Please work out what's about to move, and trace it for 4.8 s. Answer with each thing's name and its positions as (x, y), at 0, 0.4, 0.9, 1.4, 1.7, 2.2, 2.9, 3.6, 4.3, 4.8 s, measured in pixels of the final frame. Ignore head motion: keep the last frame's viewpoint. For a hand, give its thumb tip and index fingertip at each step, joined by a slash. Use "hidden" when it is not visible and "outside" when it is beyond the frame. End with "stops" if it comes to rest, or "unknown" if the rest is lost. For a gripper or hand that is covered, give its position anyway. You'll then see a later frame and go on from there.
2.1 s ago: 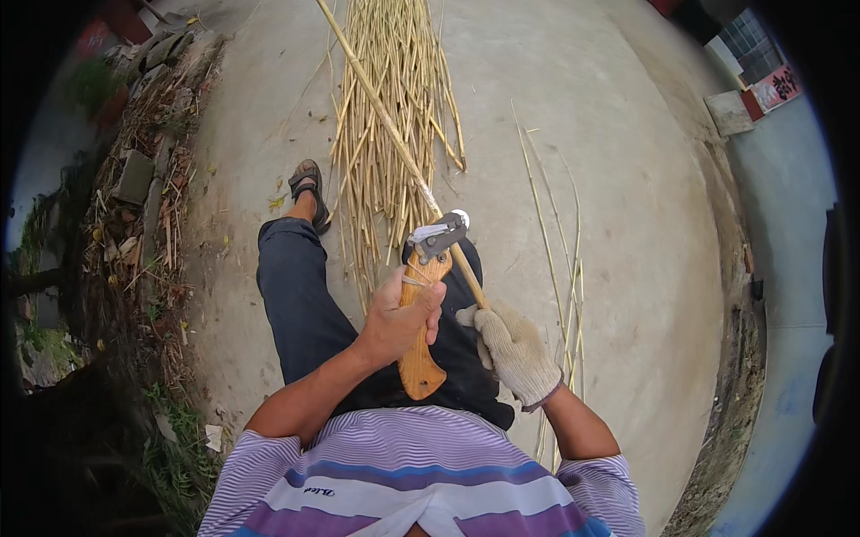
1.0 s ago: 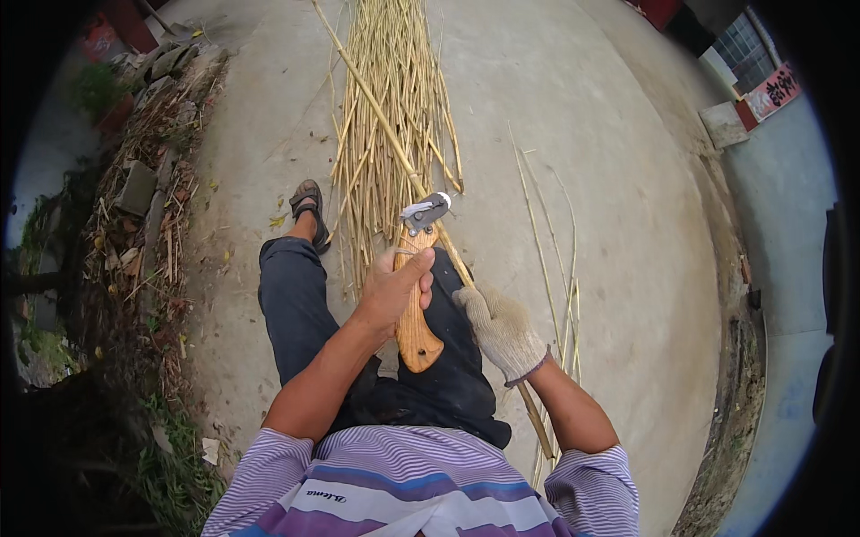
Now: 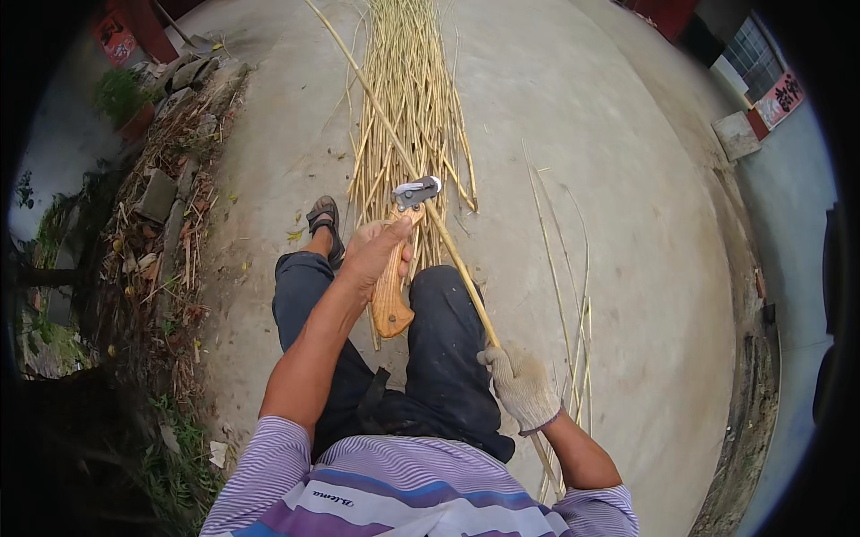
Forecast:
wooden-handled scraper knife: (398, 252) (422, 246) (394, 231) (423, 260) (393, 238) (419, 254) (285, 185) (367, 235) (385, 241) (362, 228)
long bamboo stalk: (460, 266) (483, 280) (467, 304) (492, 311) (479, 325) (497, 347) (520, 425) (563, 418) (545, 463) hidden
left hand: (409, 219)/(407, 235) (432, 209)/(430, 227) (403, 198)/(401, 212) (437, 227)/(434, 242) (403, 205)/(403, 219) (433, 219)/(431, 234) (283, 150)/(286, 159) (384, 206)/(384, 218) (405, 215)/(398, 227) (370, 200)/(369, 210)
right hand: (494, 355)/(485, 356) (524, 378)/(517, 379) (495, 371)/(492, 372) (504, 349)/(496, 360) (486, 358)/(482, 360) (495, 359)/(492, 364) (526, 446)/(521, 446) (558, 407)/(559, 408) (552, 487)/(553, 486) (542, 333)/(546, 328)

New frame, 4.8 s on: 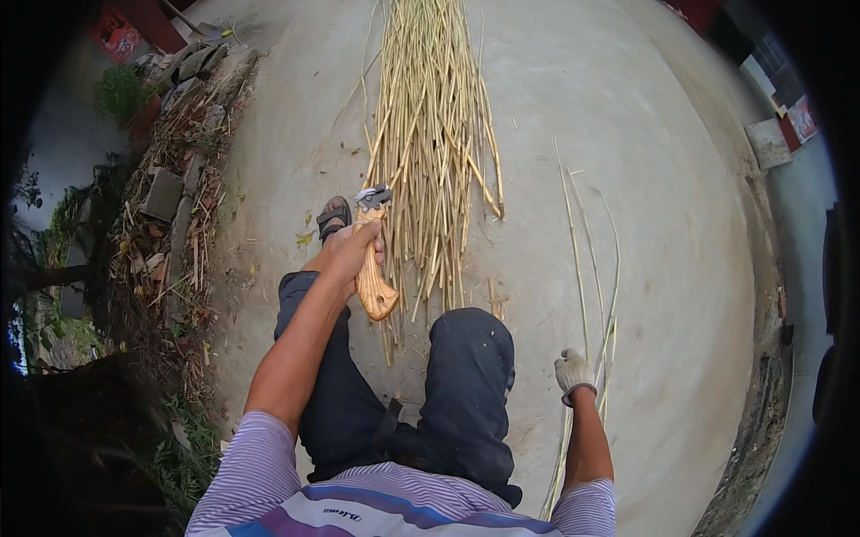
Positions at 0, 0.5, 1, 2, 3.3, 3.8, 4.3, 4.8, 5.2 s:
wooden-handled scraper knife: (370, 254) (344, 253) (342, 251) (349, 256) (366, 311) (371, 454) (374, 449) (369, 434) (400, 374)
long bamboo stalk: hidden hidden hidden (448, 194) (492, 205) (481, 234) (483, 257) (484, 276) (471, 265)
left hand: (378, 220)/(377, 232) (348, 220)/(353, 232) (349, 225)/(356, 239) (360, 229)/(362, 241) (382, 278)/(383, 289) (395, 450)/(392, 451) (394, 445)/(390, 441) (392, 437)/(385, 430) (430, 364)/(419, 364)
right hand: (562, 361)/(567, 354) (459, 261)/(465, 263) (473, 193)/(468, 197) (456, 252)/(462, 253) (493, 264)/(478, 274) (470, 253)/(450, 257) (470, 282)/(440, 276) (507, 218)/(480, 222) (502, 317)/(494, 301)

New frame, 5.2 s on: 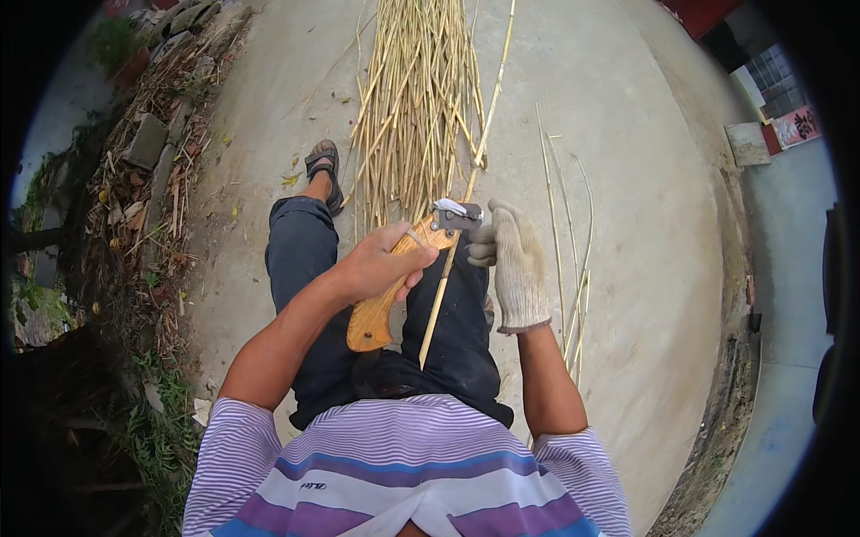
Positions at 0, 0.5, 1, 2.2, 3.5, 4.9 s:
wooden-handled scraper knife: (406, 266) (407, 212) (384, 185) (445, 256) (433, 259) (184, 228)
long bamboo stalk: (477, 161) (446, 139) (428, 195) (489, 255) (483, 266) (578, 360)
left hand: (438, 252)/(424, 258) (424, 172)/(419, 185) (400, 151)/(398, 163) (466, 226)/(463, 235) (453, 228)/(450, 238) (183, 198)/(184, 199)
right hand: (502, 213)/(491, 207) (469, 325)/(465, 321) (504, 396)/(499, 387) (504, 301)/(491, 308) (478, 265)/(467, 276) (570, 341)/(574, 344)

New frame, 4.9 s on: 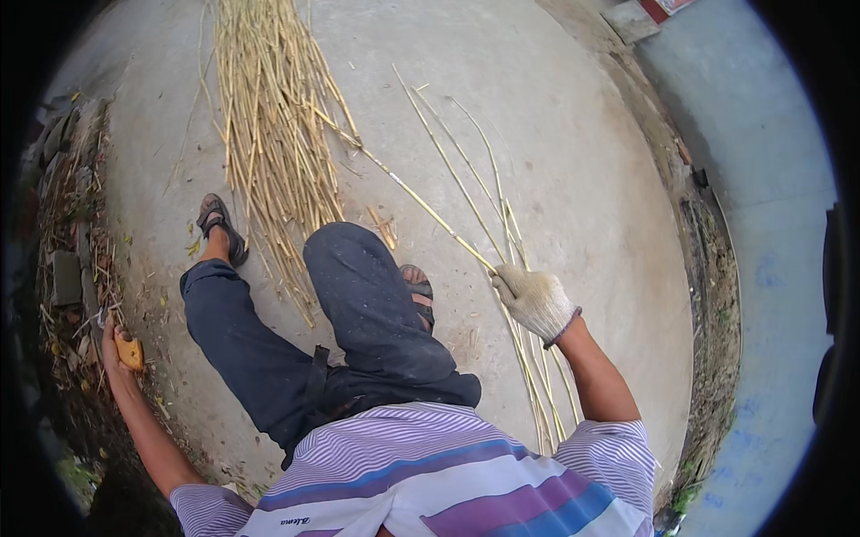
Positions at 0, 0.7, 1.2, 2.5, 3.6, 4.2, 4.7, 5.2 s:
wooden-handled scraper knife: (124, 342) (176, 252) (259, 316) (232, 441) (252, 379) (225, 214) (244, 204) (247, 202)
long bamboo stalk: (517, 295) (556, 395) hidden hidden hidden hidden hidden hidden
left hand: (110, 315)/(111, 316) (176, 211)/(182, 216) (277, 286)/(272, 290) (247, 445)/(244, 430) (269, 374)/(263, 364) (238, 193)/(237, 200) (253, 187)/(255, 196) (260, 186)/(259, 197)
right hand: (499, 281)/(506, 281) (560, 398)/(560, 396) (470, 226)/(462, 220) (176, 183)/(195, 196) (326, 324)/(298, 295) (383, 216)/(387, 224) (359, 180)/(364, 179) (348, 143)/(344, 148)

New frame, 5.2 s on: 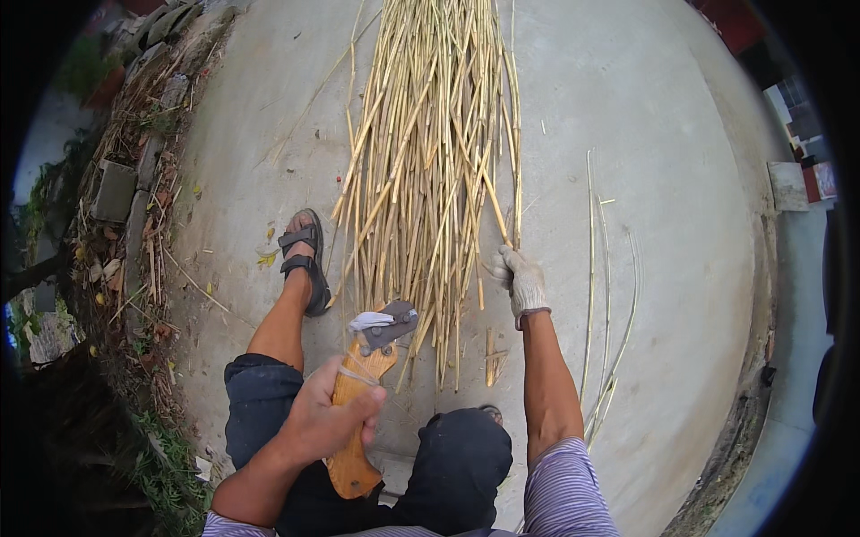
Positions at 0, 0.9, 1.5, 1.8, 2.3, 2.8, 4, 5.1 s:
wooden-handled scraper knife: (356, 396) (386, 530) outside outside outside (352, 512) (241, 374) (297, 435)
long bamboo stalk: (516, 121) (580, 371) (560, 464) (548, 476) (471, 510) (380, 459) (357, 449) (421, 472)
left hand: (383, 391)/(374, 380) (420, 528)/(405, 518) outside outside outside (369, 506)/(364, 492) (228, 335)/(241, 337) (296, 405)/(306, 408)
right hand: (507, 253)/(499, 254) (575, 390)/(537, 387) (607, 439)/(563, 416) (545, 482)/(518, 456) (502, 527)/(498, 489) outside/(407, 526) outside outside

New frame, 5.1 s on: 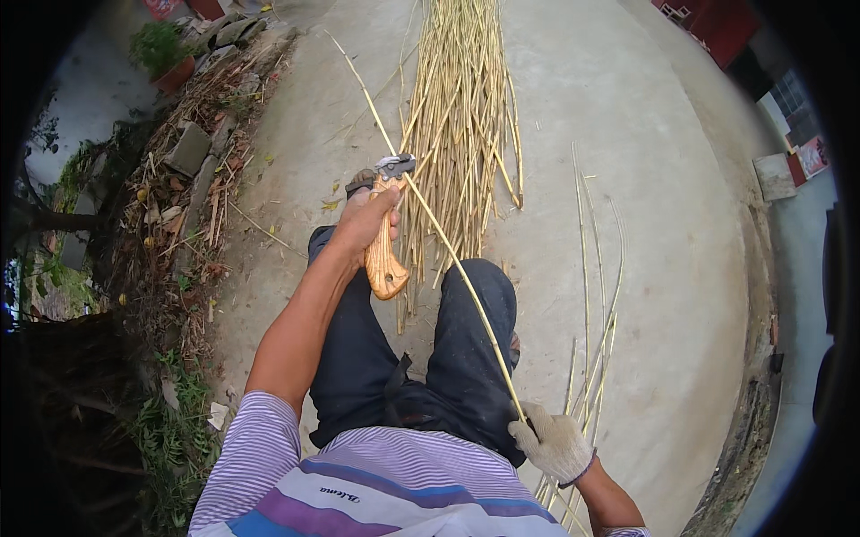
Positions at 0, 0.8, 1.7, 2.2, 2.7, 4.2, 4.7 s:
wooden-handled scraper knife: (383, 226) (288, 197) (179, 195) (349, 220) (389, 233) (394, 205) (399, 214)
long bamboo stalk: (464, 275) (451, 368) (590, 403) (585, 420) (579, 472) hidden hidden
long bamboo stalk: (516, 128) (516, 128) (516, 128) (516, 128) (516, 128) (520, 129) (531, 139)
left hand: (396, 188)/(397, 200) (295, 161)/(300, 166) (183, 160)/(189, 158) (370, 187)/(366, 200) (417, 201)/(411, 215) (406, 193)/(402, 208) (412, 202)/(406, 211)
right hand: (519, 426)/(521, 411) (515, 448)/(519, 443) (594, 435)/(598, 430) (583, 423)/(584, 425) (564, 530)/(568, 530) (515, 216)/(522, 205) (541, 245)/(549, 242)

